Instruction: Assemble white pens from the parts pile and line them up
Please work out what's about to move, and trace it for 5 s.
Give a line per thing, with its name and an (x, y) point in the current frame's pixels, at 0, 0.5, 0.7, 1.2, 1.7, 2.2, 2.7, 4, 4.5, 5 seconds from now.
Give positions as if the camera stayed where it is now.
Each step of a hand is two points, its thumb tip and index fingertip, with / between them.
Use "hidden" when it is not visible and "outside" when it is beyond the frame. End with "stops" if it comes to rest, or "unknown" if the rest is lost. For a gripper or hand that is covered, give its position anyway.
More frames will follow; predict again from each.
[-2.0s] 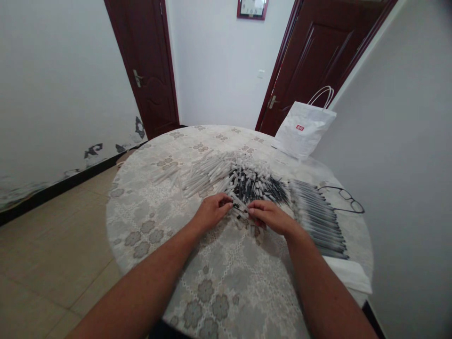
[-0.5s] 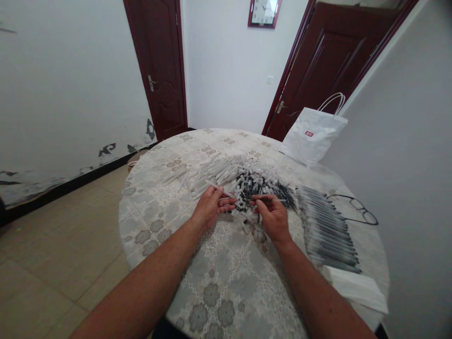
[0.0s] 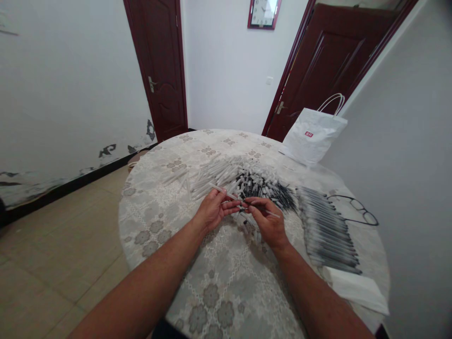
thin black pen refill: (260, 209) (246, 203) hidden hidden hidden hidden hidden hidden hidden hidden
left hand: (228, 190)/(226, 194) (229, 190)/(227, 193) (231, 192)/(229, 194) (226, 191)/(229, 195) (229, 190)/(226, 194) (235, 195)/(233, 197) (236, 195)/(233, 197) (238, 198)/(234, 199) stops
right hand: (251, 208)/(252, 205) (253, 208)/(251, 200) (267, 202)/(258, 194) (251, 212)/(244, 209) (248, 221)/(245, 222) (249, 211)/(248, 208) (247, 208)/(244, 207) (250, 206)/(248, 207) (250, 209)/(249, 207) (251, 210)/(250, 207)

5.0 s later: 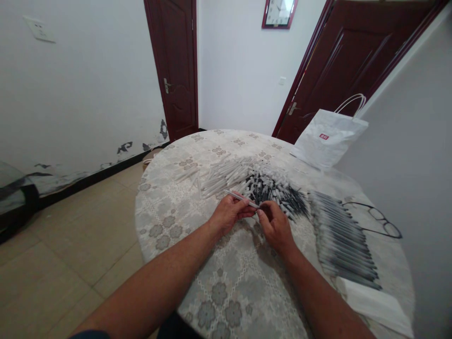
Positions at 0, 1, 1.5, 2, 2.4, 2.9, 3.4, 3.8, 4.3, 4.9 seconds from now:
translucent white pen barrel: (243, 200) (245, 200) (248, 203) (270, 189) (266, 194) (261, 198) (255, 196) (248, 198) (244, 200) (245, 201)
left hand: (251, 200)/(246, 201) (251, 201)/(248, 203) (258, 211)/(255, 211) unknown
right hand: (261, 211)/(260, 208) (263, 208)/(261, 219) (267, 205)/(266, 210) (289, 196)/(284, 196) (284, 197)/(278, 197) (278, 199)/(272, 200) (273, 202)/(269, 201) (264, 209)/(260, 205) (258, 214)/(252, 208) (256, 209)/(256, 213)

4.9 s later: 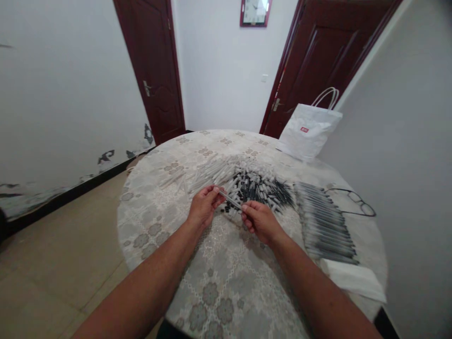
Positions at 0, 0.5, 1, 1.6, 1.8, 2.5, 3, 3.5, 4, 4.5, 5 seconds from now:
translucent white pen barrel: (231, 200) (239, 202) (327, 218) hidden hidden hidden hidden hidden hidden hidden hidden
translucent white pen barrel: hidden hidden hidden hidden hidden hidden hidden (216, 185) (230, 189) (235, 191) (237, 192)
thin black pen refill: hidden hidden hidden hidden hidden hidden hidden (256, 195) (270, 194) stops
left hand: (219, 189)/(218, 188) (232, 194)/(231, 194) (227, 195)/(225, 192) (225, 195)/(224, 194) (224, 198)/(224, 195) (224, 200)/(224, 194) (221, 199)/(224, 192) (209, 185)/(210, 184) (219, 187)/(217, 189) (222, 189)/(220, 191) (226, 192)/(223, 193)
right hand: (241, 206)/(242, 210) (250, 208)/(247, 205) (331, 223)/(328, 221) (321, 221)/(317, 217) (285, 211)/(280, 208) (248, 209)/(249, 209) (253, 207)/(250, 202) (254, 205)/(253, 201) (264, 194)/(267, 193) stops

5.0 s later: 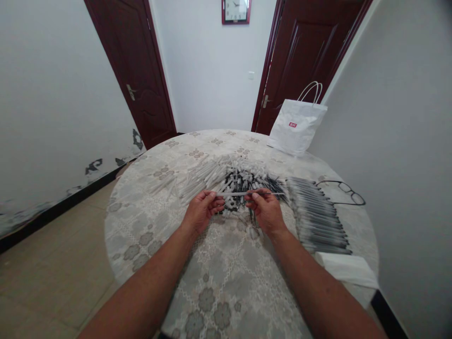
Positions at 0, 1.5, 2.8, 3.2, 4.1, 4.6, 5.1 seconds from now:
translucent white pen barrel: (230, 194) (232, 198) (210, 193) (212, 196) (218, 197) stops
thin black pen refill: (264, 194) (240, 198) hidden hidden hidden hidden hidden
left hand: (218, 195)/(215, 196) (224, 201)/(223, 199) (206, 188)/(207, 192) (212, 192)/(210, 194) (217, 193)/(215, 195) stops
right hand: (254, 195)/(256, 193) (242, 206)/(241, 189) (222, 226)/(217, 224) (236, 210)/(230, 207) (238, 203)/(238, 201) stops

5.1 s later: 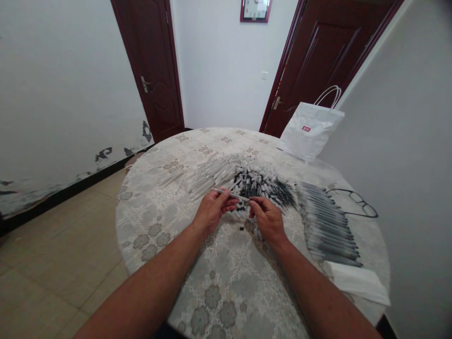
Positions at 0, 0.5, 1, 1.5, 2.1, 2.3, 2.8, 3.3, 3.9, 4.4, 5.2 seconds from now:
translucent white pen barrel: (232, 195) (234, 195) (235, 197) (235, 197) (235, 196) (236, 197) (234, 197) (236, 197) (237, 197) (238, 197) (252, 187)
left hand: (230, 191)/(230, 193) (229, 190)/(228, 196) (230, 192)/(230, 195) (232, 193)/(231, 195) (233, 193)/(232, 195) (233, 193)/(232, 195) (234, 194)/(232, 195) (235, 195)/(233, 195) (235, 195)/(234, 195) (236, 195)/(235, 195) (232, 200)/(233, 201)
right hand: (251, 202)/(249, 201) (251, 207)/(247, 204) (253, 203)/(250, 209) (252, 205)/(250, 208) (254, 204)/(252, 213) (255, 204)/(252, 209) (255, 203)/(253, 215) (256, 203)/(254, 212) (257, 202)/(254, 213) (260, 199)/(255, 211) (263, 199)/(260, 196)

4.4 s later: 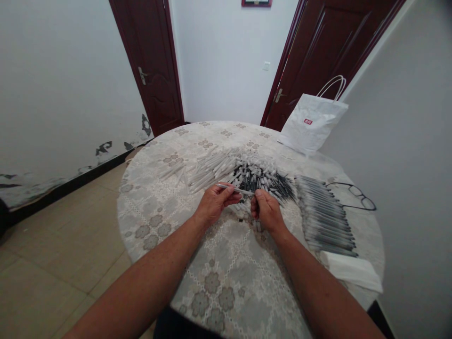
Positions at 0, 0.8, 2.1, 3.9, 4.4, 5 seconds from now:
translucent white pen barrel: (237, 189) (250, 180) hidden (261, 177) (258, 179) (249, 189)
small pen end cap: hidden hidden hidden hidden (236, 188) (227, 187)
left hand: (234, 188)/(233, 188) (231, 192)/(231, 194) (252, 218)/(254, 216) (241, 212)/(246, 210) (238, 191)/(238, 188) (227, 186)/(225, 185)
right hand: (258, 191)/(254, 204) (262, 191)/(259, 189) unknown

